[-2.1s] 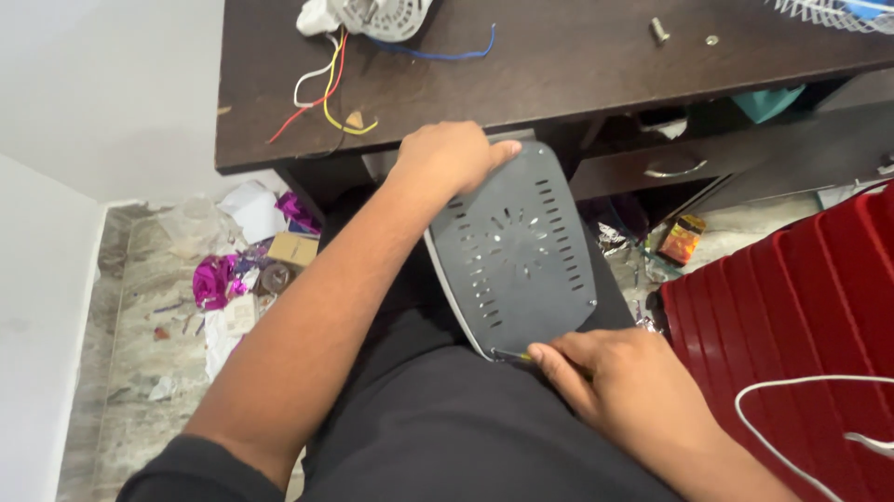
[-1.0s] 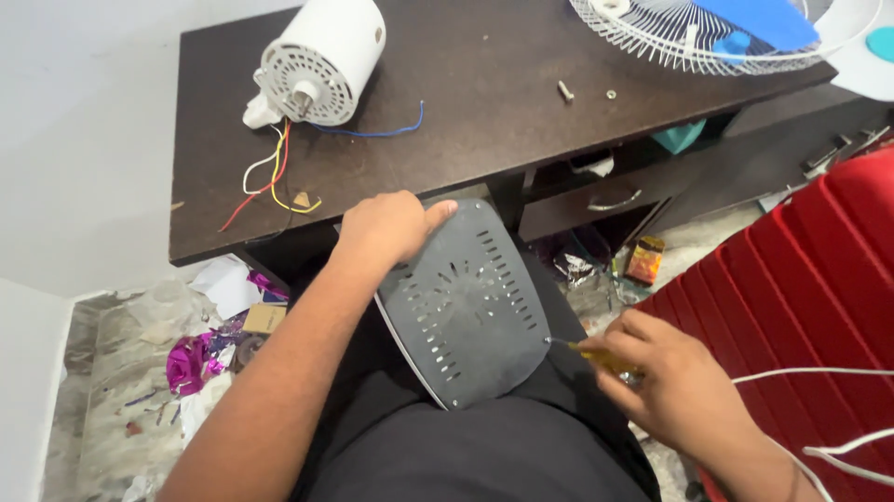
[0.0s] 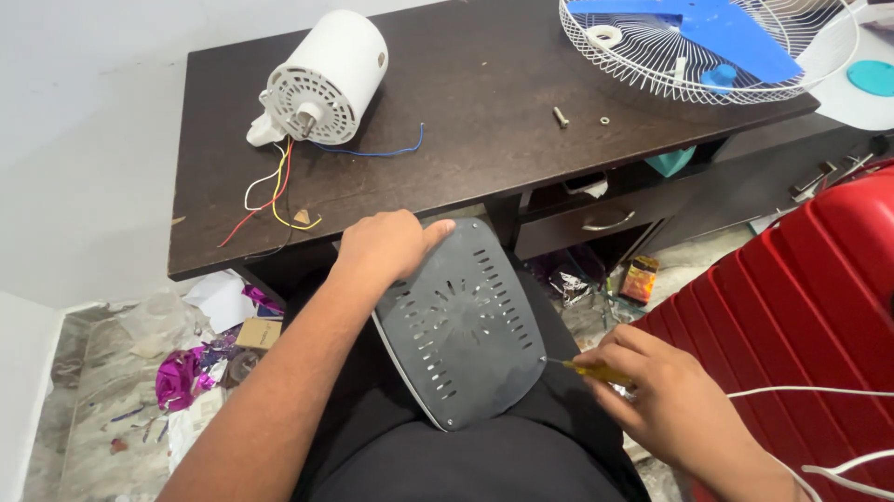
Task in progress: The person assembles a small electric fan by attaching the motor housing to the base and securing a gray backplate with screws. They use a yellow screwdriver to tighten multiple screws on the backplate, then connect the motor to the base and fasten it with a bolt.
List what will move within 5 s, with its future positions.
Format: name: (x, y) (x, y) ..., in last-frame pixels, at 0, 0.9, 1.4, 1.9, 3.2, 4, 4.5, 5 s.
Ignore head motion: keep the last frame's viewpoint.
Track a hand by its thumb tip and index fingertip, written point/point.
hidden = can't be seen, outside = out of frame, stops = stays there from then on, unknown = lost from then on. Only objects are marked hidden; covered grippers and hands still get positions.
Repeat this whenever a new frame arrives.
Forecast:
yellow screwdriver: (592, 370) (586, 372) (574, 369) (568, 364) (568, 362) (565, 356) (553, 366) (550, 367)
right hand: (585, 390)/(578, 359) (576, 378)/(588, 345) (573, 369)/(593, 349) (579, 367)/(596, 352) (569, 353)/(587, 356) (563, 348)/(582, 347) (563, 370)/(576, 362) (564, 376)/(572, 361)

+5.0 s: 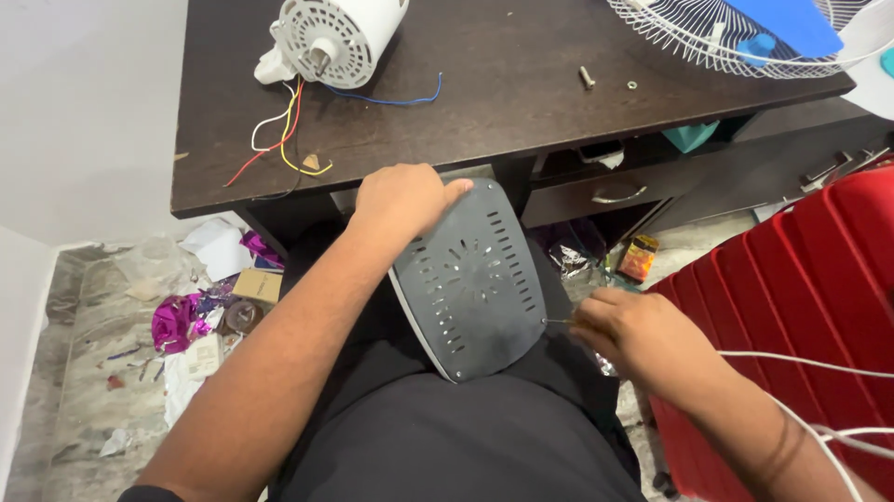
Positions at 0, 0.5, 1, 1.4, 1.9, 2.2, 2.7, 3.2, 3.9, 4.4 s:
white fan base with gray backplate: (467, 279) (467, 280) (467, 275) (461, 282) (452, 287) (407, 305) (411, 305) (377, 334) (425, 320) (575, 161)
yellow screwdriver: (576, 323) (572, 324) (574, 325) (567, 326) (562, 273) (525, 135) (516, 122) stops
white fan motor housing with wires: (338, 31) (338, 31) (338, 31) (338, 31) (338, 31) (338, 31) (338, 31) (338, 31) (338, 31) outside
left hand: (469, 187)/(424, 209) (469, 188)/(423, 209) (465, 189)/(421, 210) (458, 187)/(411, 208) (412, 237)/(392, 257) (345, 297)/(343, 294) (327, 302)/(324, 295) (247, 316)/(287, 301) (366, 251)/(395, 251) (407, 62)/outside
right hand: (576, 336)/(584, 322) (582, 337)/(572, 314) (578, 315)/(565, 340) (572, 332)/(579, 332) (571, 282)/(581, 259) (536, 132)/(541, 116) (534, 197)/(538, 183) (549, 303)/(552, 272) (560, 273)/(571, 231) (654, 85)/(667, 77)

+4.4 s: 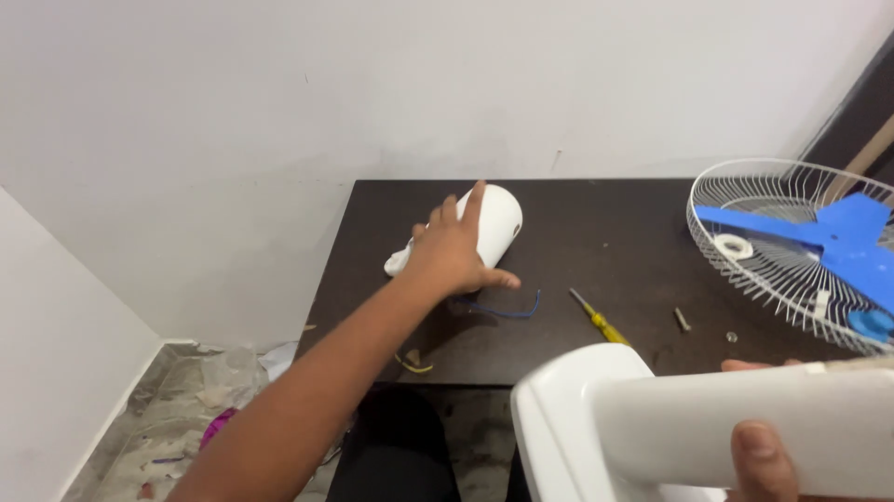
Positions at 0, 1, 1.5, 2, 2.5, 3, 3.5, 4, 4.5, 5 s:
white fan base with gray backplate: (657, 430) (553, 340) (462, 305) (456, 339) stops
white fan motor housing with wires: (478, 226) (405, 168) (184, 27) (361, 90) (505, 198) (497, 208) (613, 172) (602, 226) (560, 188) (528, 157)
left hand: (514, 293)/(477, 185) (391, 179)/(386, 186) (111, 116)/(176, 85) (328, 238)/(325, 153) (453, 281)/(403, 196) (458, 351)/(396, 180) (496, 296)/(492, 206) (607, 346)/(502, 222) (523, 265)/(488, 222) (453, 191)/(502, 214)
right hand: (743, 398)/(750, 375) (551, 260)/(629, 244) (436, 199)/(498, 168) (439, 141)/(497, 39) (572, 230)/(579, 109) (562, 259)/(575, 133) (633, 211)/(585, 169) (613, 268)/(558, 264) (651, 214)/(571, 200) (613, 197)/(553, 201)

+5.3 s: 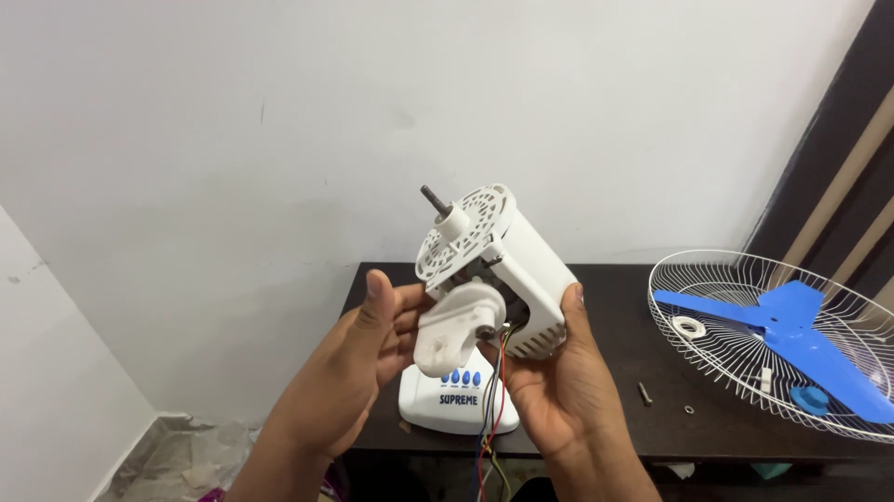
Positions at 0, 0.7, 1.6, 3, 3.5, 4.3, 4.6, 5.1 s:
white fan motor housing with wires: (497, 273) (403, 381) (357, 406) (323, 425) (333, 426) (333, 441) (370, 405) (388, 455)
left hand: (369, 277)/(447, 296) (248, 431)/(421, 363) (155, 442)/(321, 325) (238, 387)/(319, 377) (257, 385)/(332, 371) (200, 438)/(308, 419) (270, 390)/(348, 388) (192, 422)/(349, 387)
right hand: (581, 290)/(530, 290) (533, 379)/(443, 368) outside/(418, 501) outside outside/(490, 481) outside/(469, 426) outside/(469, 441) outside/(459, 453)

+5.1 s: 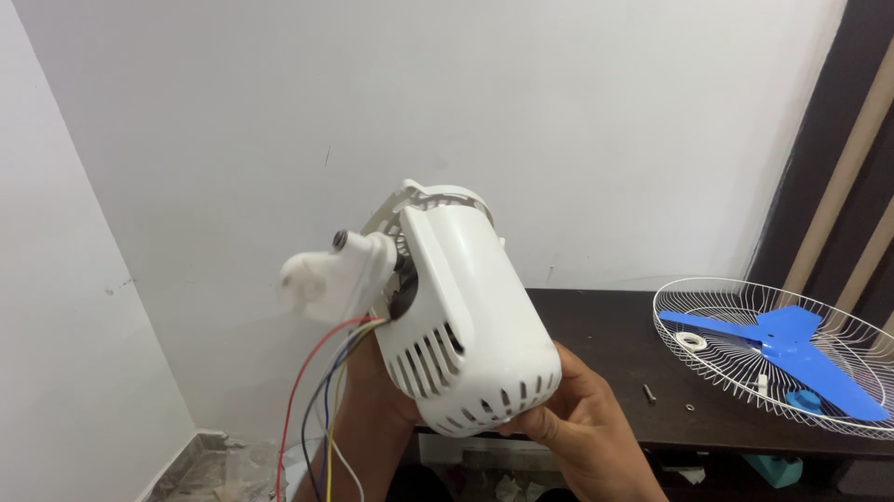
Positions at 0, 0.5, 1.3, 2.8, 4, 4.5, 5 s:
white fan base with gray backplate: (462, 403) (462, 403) (462, 403) (462, 403) (484, 242) (482, 254) (475, 255)
white fan motor housing with wires: (464, 310) (471, 309) (620, 178) (504, 177) (505, 196) (502, 188) (497, 188)
left hand: (368, 269)/(446, 264) (386, 268)/(420, 245) (572, 256)/(550, 134) (492, 190)/(488, 193) (522, 240)/(489, 211) (527, 222)/(519, 224) (498, 230)/(498, 229)
right hand: (518, 395)/(500, 341) (552, 358)/(514, 366) (567, 242)/(580, 215) (494, 232)/(489, 230) (511, 241)/(520, 217) (482, 272)/(531, 210) (497, 267)/(517, 235)

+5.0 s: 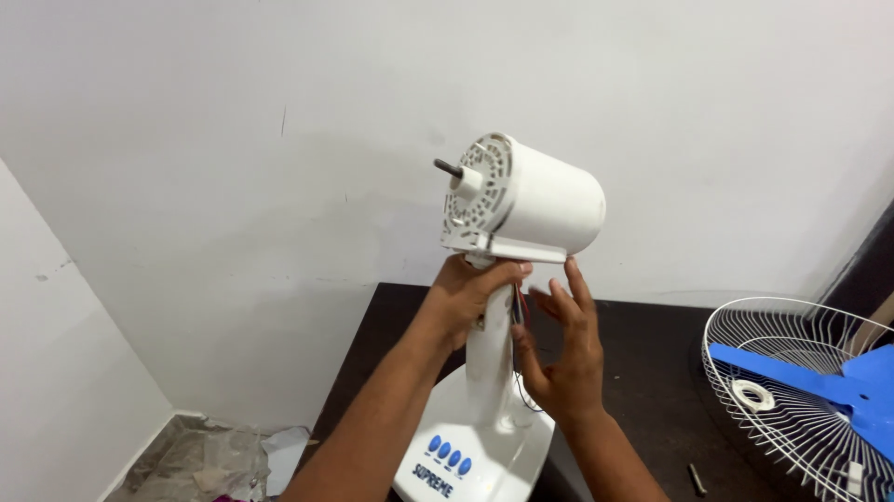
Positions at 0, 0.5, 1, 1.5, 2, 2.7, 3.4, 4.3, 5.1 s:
white fan base with gray backplate: (482, 411) (440, 410) (429, 414) (425, 413) (424, 417) (424, 415) (440, 424) (447, 423) (448, 425)
white fan motor housing with wires: (525, 199) (486, 189) (451, 173) (451, 171) (454, 173) (446, 184) (461, 163) (464, 175) (465, 174)
metal bolt: (696, 480) (696, 480) (696, 480) (696, 480) (696, 480) (696, 480) (626, 418) (465, 285) hidden
left hand: (523, 271)/(523, 263) (456, 252)/(483, 253) (437, 233)/(475, 237) (437, 229)/(479, 236) (437, 230)/(481, 239) (439, 219)/(478, 229) (445, 222)/(486, 234) (448, 230)/(485, 237) (454, 234)/(481, 233)
right hand: (517, 326)/(553, 286) (437, 355)/(488, 307) (417, 358)/(483, 305) (413, 363)/(482, 308) (411, 361)/(483, 309) (567, 431)/(589, 407) (634, 436)/(640, 425) (472, 294)/(484, 293) (460, 299)/(463, 282)

